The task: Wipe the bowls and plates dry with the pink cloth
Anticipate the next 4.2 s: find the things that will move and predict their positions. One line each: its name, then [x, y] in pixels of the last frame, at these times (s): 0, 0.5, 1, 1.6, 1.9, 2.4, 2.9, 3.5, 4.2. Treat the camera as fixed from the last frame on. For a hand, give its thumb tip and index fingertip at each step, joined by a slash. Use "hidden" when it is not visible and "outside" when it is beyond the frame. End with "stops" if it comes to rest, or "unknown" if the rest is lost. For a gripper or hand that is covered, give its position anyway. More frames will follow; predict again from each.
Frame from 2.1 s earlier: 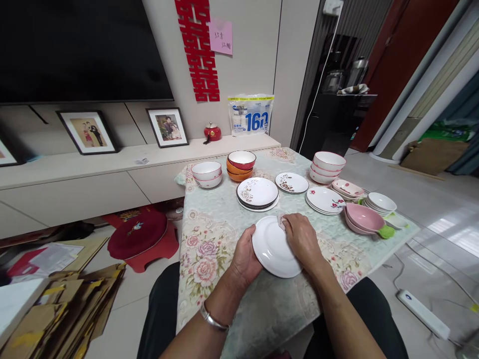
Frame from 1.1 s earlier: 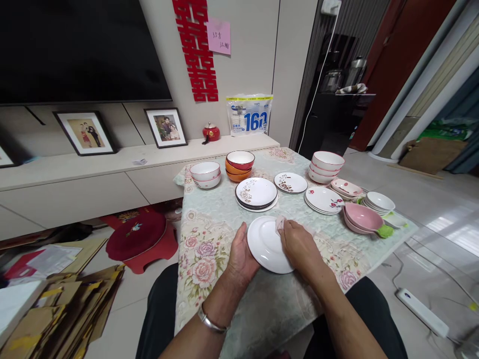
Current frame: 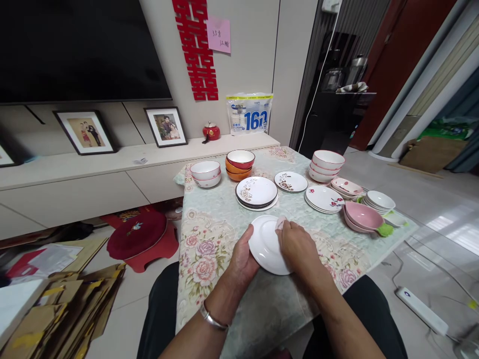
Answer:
white floral plate with dark rim: [273, 245] [275, 247] [270, 240] [269, 240] [268, 240] [263, 238] [265, 239] [265, 239] [283, 220]
pink cloth: [281, 225] [266, 222] [287, 228] [282, 227] [291, 232] [278, 228] [275, 229] [274, 230] [304, 231]
left hand: [255, 224]/[268, 222] [259, 229]/[269, 222] [253, 228]/[262, 218] [256, 226]/[262, 219] [254, 227]/[260, 218] [250, 224]/[262, 219] [248, 223]/[262, 217] [245, 222]/[260, 218] [250, 222]/[254, 221]
right hand: [281, 230]/[284, 226] [269, 228]/[265, 215] [271, 238]/[268, 225] [282, 229]/[282, 221] [268, 237]/[261, 223] [279, 231]/[279, 223] [258, 241]/[248, 226] [281, 261]/[252, 233] [303, 221]/[294, 202]

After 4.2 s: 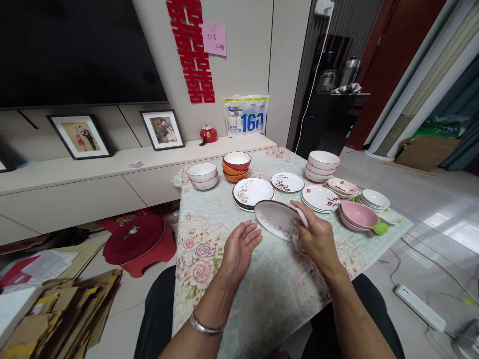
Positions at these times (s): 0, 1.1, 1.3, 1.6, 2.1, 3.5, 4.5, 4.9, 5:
white floral plate with dark rim: [279, 220] [274, 241] [272, 241] [272, 241] [271, 240] [273, 242] [273, 245] stops
pink cloth: [299, 231] [296, 226] [279, 230] [273, 227] [277, 245] [274, 224] [272, 248] [260, 246] [260, 245]
left hand: [246, 223]/[251, 223] [264, 238]/[262, 226] [263, 237]/[262, 225] [264, 237]/[261, 225] [259, 230]/[263, 226] [253, 227]/[258, 222] [253, 225]/[264, 222] [250, 225]/[262, 223] [248, 224]/[264, 222]
right hand: [299, 221]/[290, 203] [308, 209]/[302, 199] [282, 227]/[283, 209] [282, 239]/[274, 216] [283, 262]/[270, 238] [276, 233]/[269, 225] [280, 244]/[269, 240] [263, 254]/[251, 245] [265, 253]/[253, 247]

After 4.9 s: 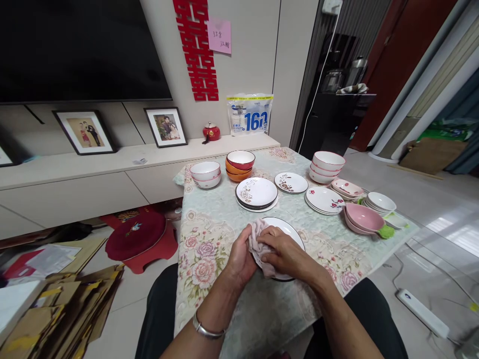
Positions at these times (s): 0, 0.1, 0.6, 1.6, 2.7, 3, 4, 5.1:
pink cloth: [263, 246] [263, 245] [274, 251] [278, 231] [281, 246] [261, 227] [262, 215] [291, 223]
left hand: [253, 225]/[266, 223] [251, 224]/[268, 223] [255, 227]/[271, 224] [256, 227]/[266, 223] [258, 234]/[261, 221] [255, 226]/[265, 222] [261, 227]/[260, 218] [268, 236]/[270, 225]
right hand: [266, 255]/[254, 245] [269, 253]/[256, 248] [282, 242]/[279, 243] [288, 236]/[285, 234] [290, 239]/[288, 240] [269, 244]/[258, 235] [270, 234]/[260, 216] [293, 222]/[295, 227]

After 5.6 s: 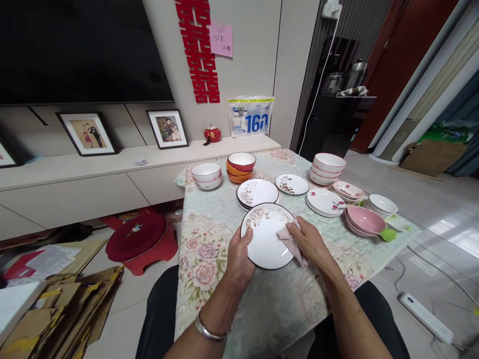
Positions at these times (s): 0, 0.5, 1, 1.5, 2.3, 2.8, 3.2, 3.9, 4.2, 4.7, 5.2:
white floral plate with dark rim: [269, 236] [285, 250] [263, 229] [279, 247] [269, 240] [270, 242] [280, 248] [281, 250] [276, 243] [277, 245] [277, 240]
pink cloth: [291, 240] [295, 228] [285, 241] [295, 234] [290, 253] [264, 236] [283, 223] [277, 219] [267, 257] [282, 230] [263, 248]
left hand: [257, 226]/[253, 220] [272, 239]/[274, 230] [253, 225]/[251, 217] [268, 235]/[271, 229] [260, 230]/[263, 226] [255, 228]/[264, 225] [261, 229]/[270, 225] [255, 226]/[274, 226] [249, 223]/[274, 224] [254, 226]/[272, 223] [254, 226]/[266, 224]
right hand: [288, 223]/[293, 232] [295, 222]/[305, 232] [281, 225]/[283, 230] [293, 221]/[293, 226] [291, 231]/[287, 230] [271, 235]/[263, 227] [287, 229]/[285, 221] [281, 231]/[279, 222] [270, 257]/[259, 251] [283, 232]/[284, 226] [267, 252]/[258, 241]

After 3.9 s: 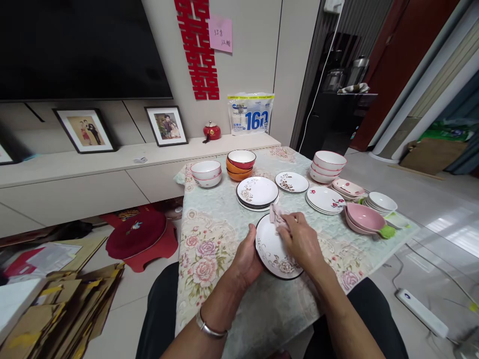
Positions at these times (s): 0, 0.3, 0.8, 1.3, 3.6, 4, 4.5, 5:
white floral plate with dark rim: [281, 246] [276, 240] [277, 242] [277, 237] [266, 233] [269, 236] [270, 237] [275, 243]
pink cloth: [277, 216] [267, 254] [282, 227] [262, 245] [267, 253] [285, 220] [262, 251] [267, 217]
left hand: [255, 223]/[274, 223] [249, 220]/[274, 221] [254, 223]/[272, 220] [254, 223]/[266, 221] [250, 221]/[253, 213] [253, 223]/[255, 214] [249, 220]/[268, 220] [258, 224]/[262, 215]
right hand: [281, 228]/[279, 219] [270, 254]/[259, 247] [283, 229]/[284, 223] [267, 249]/[258, 238] [268, 261]/[265, 257] [291, 226]/[291, 223] [265, 253]/[260, 254] [271, 231]/[266, 216]

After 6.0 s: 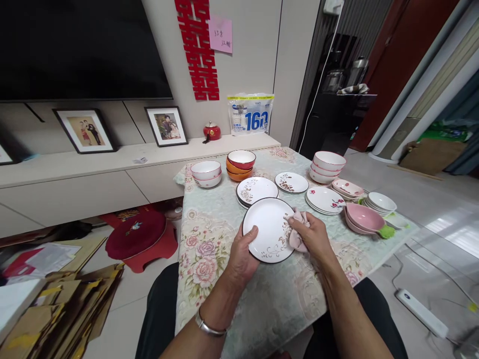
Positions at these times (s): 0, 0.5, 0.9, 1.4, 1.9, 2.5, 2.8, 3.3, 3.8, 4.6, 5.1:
white floral plate with dark rim: [269, 230] [277, 242] [264, 226] [278, 237] [263, 223] [278, 239] [265, 225] [275, 231] [261, 221] [268, 229] [267, 232]
pink cloth: [298, 231] [298, 232] [292, 235] [302, 231] [290, 235] [301, 231] [292, 235] [301, 234] [287, 234] [297, 234] [295, 229]
left hand: [260, 226]/[255, 213] [266, 228]/[266, 222] [251, 221]/[247, 215] [268, 230]/[269, 223] [248, 219]/[248, 212] [270, 231]/[270, 224] [253, 221]/[252, 217] [265, 228]/[263, 218] [250, 220]/[249, 213] [259, 225]/[257, 218] [255, 227]/[256, 221]
right hand: [289, 218]/[293, 223] [293, 219]/[290, 215] [283, 222]/[284, 227] [296, 219]/[297, 220] [281, 223]/[282, 229] [294, 219]/[296, 221] [285, 221]/[288, 229] [293, 218]/[293, 217] [280, 220]/[281, 228] [286, 222]/[286, 225] [301, 216]/[294, 213]

